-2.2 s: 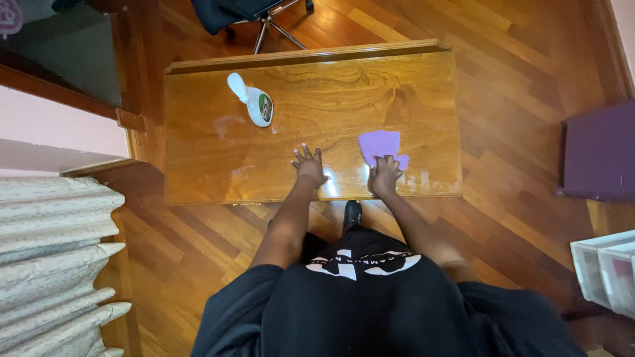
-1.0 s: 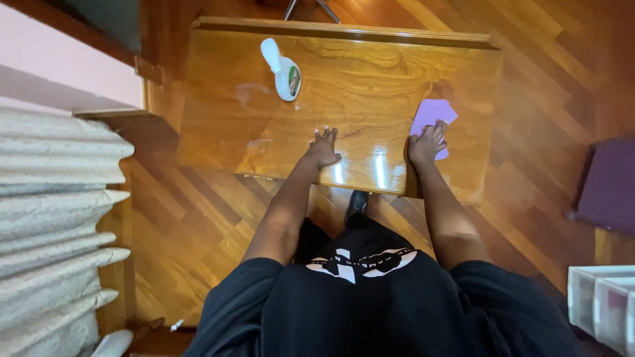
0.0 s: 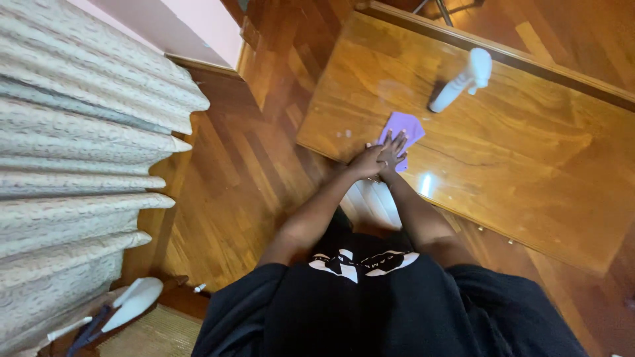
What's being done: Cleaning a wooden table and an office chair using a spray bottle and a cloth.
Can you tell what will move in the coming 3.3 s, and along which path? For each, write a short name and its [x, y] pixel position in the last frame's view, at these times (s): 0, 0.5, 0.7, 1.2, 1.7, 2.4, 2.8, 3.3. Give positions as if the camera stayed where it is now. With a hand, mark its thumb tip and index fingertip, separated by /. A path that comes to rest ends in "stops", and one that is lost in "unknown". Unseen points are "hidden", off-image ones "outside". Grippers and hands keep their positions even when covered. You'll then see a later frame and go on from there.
purple cloth: [402, 133] [382, 121] [371, 104] [353, 53] [357, 44] [361, 24] [397, 20] outside
left hand: [387, 165]/[388, 142] [355, 159]/[360, 140] [342, 146]/[347, 124] [308, 85]/[321, 67] [306, 53]/[322, 49] [303, 13]/[326, 14] outside outside
right hand: [365, 143]/[389, 125] [341, 127]/[374, 112] [332, 109]/[365, 96] [315, 59]/[346, 48] [327, 47]/[353, 34] [338, 11]/[363, 15] [387, 8]/[396, 10] outside

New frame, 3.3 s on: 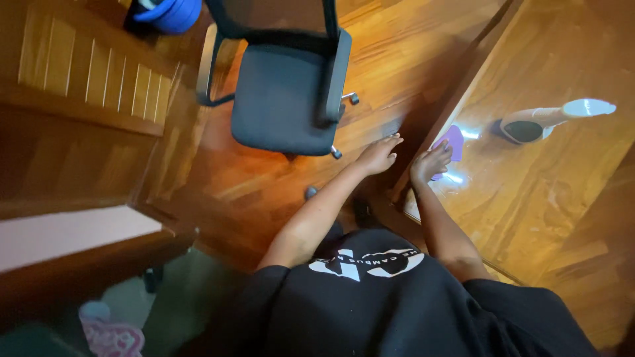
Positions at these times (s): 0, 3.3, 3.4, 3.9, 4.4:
purple cloth: [449, 147] [348, 71] [342, 83] [349, 90] [347, 80]
black office chair: [283, 84] outside outside outside outside
left hand: [394, 156]/[401, 137] outside outside outside outside
right hand: [430, 150]/[450, 139] [345, 68]/[351, 72] [344, 77]/[349, 81] [350, 80]/[350, 79] [347, 40]/[352, 36]

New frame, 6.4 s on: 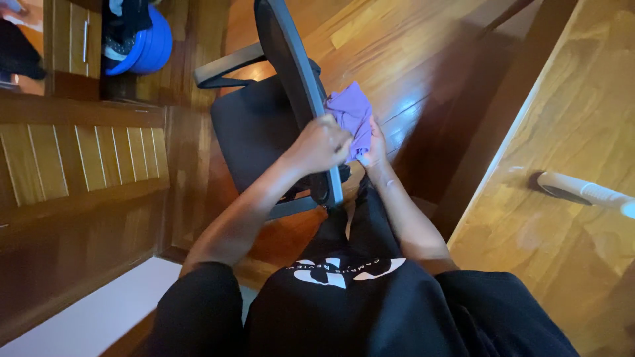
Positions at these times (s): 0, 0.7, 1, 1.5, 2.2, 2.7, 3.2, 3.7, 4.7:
purple cloth: [350, 117] [374, 98] [382, 95] [299, 51] [296, 54] [328, 90] [327, 122] [325, 131] [514, 216]
black office chair: [275, 124] [276, 129] [277, 126] [273, 116] [253, 97] [255, 130] [247, 181] [234, 187] [249, 139]
left hand: [344, 145]/[344, 146] [316, 155]/[335, 131] [315, 144]/[323, 101] [289, 35]/outside [322, 102]/[329, 53] [324, 168]/[344, 127] [287, 252]/[299, 225] [256, 270]/[275, 245] [378, 242]/[387, 215]
right hand: [370, 113]/[350, 106] [397, 94]/[379, 82] [402, 90]/[382, 79] [307, 49]/[293, 54] [297, 51]/[290, 58] [341, 79]/[337, 83] [322, 141]/[322, 121] [317, 149]/[319, 134] [503, 224]/[508, 214]

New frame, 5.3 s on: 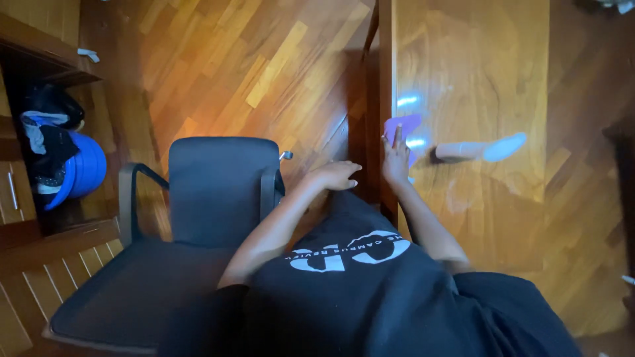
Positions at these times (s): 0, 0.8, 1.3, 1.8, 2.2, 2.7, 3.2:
purple cloth: [402, 132] [396, 20] outside outside hidden hidden hidden
left hand: [355, 185]/[359, 167] [357, 96]/[363, 84] outside outside outside outside outside
right hand: [387, 157]/[383, 135] [383, 47]/[380, 23] outside outside outside outside outside

